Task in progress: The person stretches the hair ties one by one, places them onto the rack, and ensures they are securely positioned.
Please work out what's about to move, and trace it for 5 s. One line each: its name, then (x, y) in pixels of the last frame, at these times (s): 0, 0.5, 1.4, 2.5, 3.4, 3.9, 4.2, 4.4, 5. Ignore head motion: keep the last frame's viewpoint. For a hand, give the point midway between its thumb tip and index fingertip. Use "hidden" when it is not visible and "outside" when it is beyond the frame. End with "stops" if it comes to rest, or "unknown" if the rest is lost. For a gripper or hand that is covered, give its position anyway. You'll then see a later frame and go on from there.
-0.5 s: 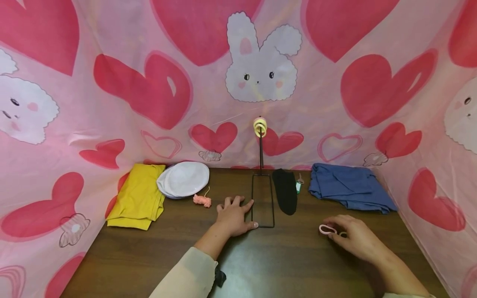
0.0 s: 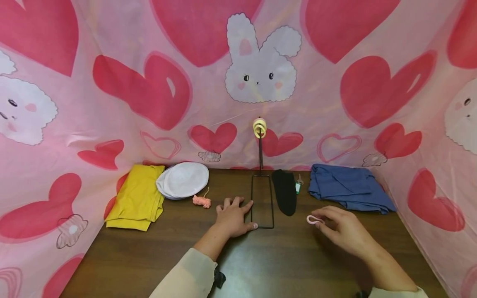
pink hair tie: (315, 219) (302, 211) (285, 189) (267, 169) (263, 152) (262, 142) (262, 134) (259, 124) (260, 123)
right hand: (317, 222) (305, 213) (288, 191) (270, 172) (266, 157) (263, 144) (263, 138) (263, 136) (271, 151)

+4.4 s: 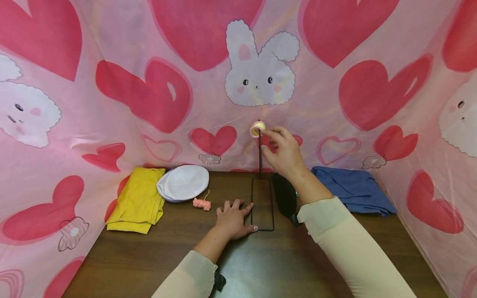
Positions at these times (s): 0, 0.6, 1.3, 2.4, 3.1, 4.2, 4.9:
right hand: (262, 139) (270, 153) (286, 177) (311, 211) (330, 227) (346, 242) (339, 236)

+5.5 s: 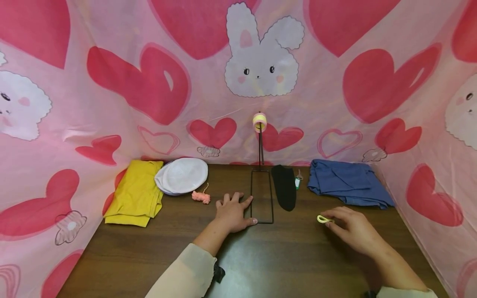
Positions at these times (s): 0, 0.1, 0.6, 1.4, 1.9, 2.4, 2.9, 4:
yellow hair tie: (324, 219) (322, 219) (309, 214) (288, 198) (279, 183) (270, 170) (266, 164) (264, 136)
right hand: (326, 222) (324, 222) (313, 216) (290, 201) (282, 186) (272, 173) (268, 166) (265, 138)

